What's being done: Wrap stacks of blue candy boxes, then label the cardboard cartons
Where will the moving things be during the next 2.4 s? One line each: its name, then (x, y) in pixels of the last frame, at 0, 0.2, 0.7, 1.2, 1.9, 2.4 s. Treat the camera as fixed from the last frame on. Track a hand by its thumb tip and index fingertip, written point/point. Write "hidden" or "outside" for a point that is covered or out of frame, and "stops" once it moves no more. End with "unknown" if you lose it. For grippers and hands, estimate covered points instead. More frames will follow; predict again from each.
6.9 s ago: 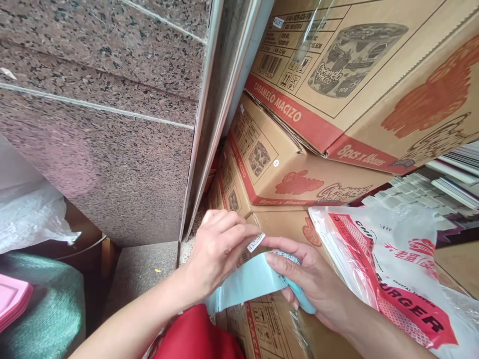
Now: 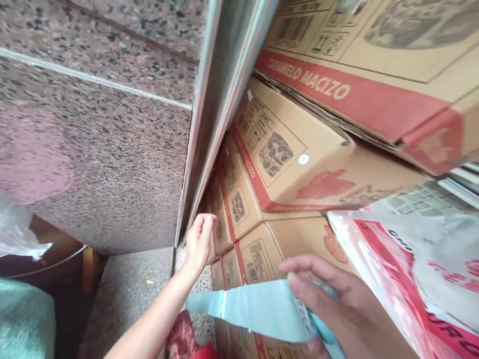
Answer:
roll of number labels on blue backing: hidden (318, 312) (316, 303) (314, 312) (302, 324) (311, 358)
small white number label: hidden (309, 305) (288, 296) (285, 293) (275, 312) (259, 283)
left hand: (215, 218)/(219, 221) (272, 280)/(274, 282) (262, 272)/(260, 267) (280, 286)/(273, 291) (268, 307)/(263, 327) (247, 311)/(261, 285)

